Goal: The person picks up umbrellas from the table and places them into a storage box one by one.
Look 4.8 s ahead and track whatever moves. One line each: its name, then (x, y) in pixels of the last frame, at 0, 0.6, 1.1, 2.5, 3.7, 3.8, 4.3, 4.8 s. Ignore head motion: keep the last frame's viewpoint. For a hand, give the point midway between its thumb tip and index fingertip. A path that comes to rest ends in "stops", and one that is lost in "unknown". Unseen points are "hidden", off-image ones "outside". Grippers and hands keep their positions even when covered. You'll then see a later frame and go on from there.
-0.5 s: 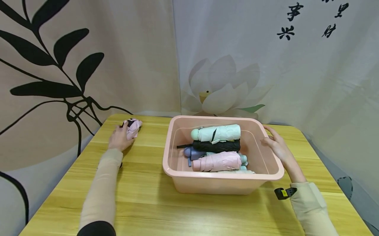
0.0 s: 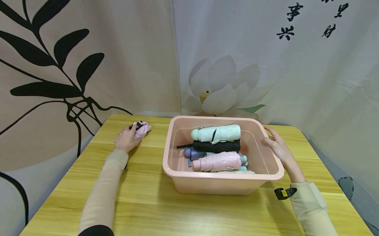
pink and black folded umbrella: (134, 132) (137, 133) (140, 129) (150, 109) (169, 107) (172, 107) (185, 109) (197, 113)
left hand: (136, 131) (140, 133) (143, 129) (152, 114) (172, 112) (175, 112) (188, 115) (200, 120)

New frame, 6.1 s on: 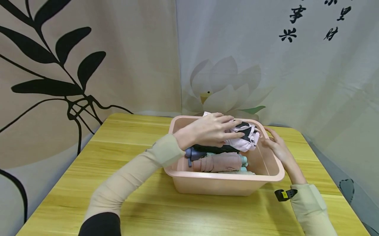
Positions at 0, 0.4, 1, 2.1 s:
pink and black folded umbrella: (232, 131) (236, 137) (233, 139) (214, 152)
left hand: (231, 139) (235, 144) (234, 147) (233, 138)

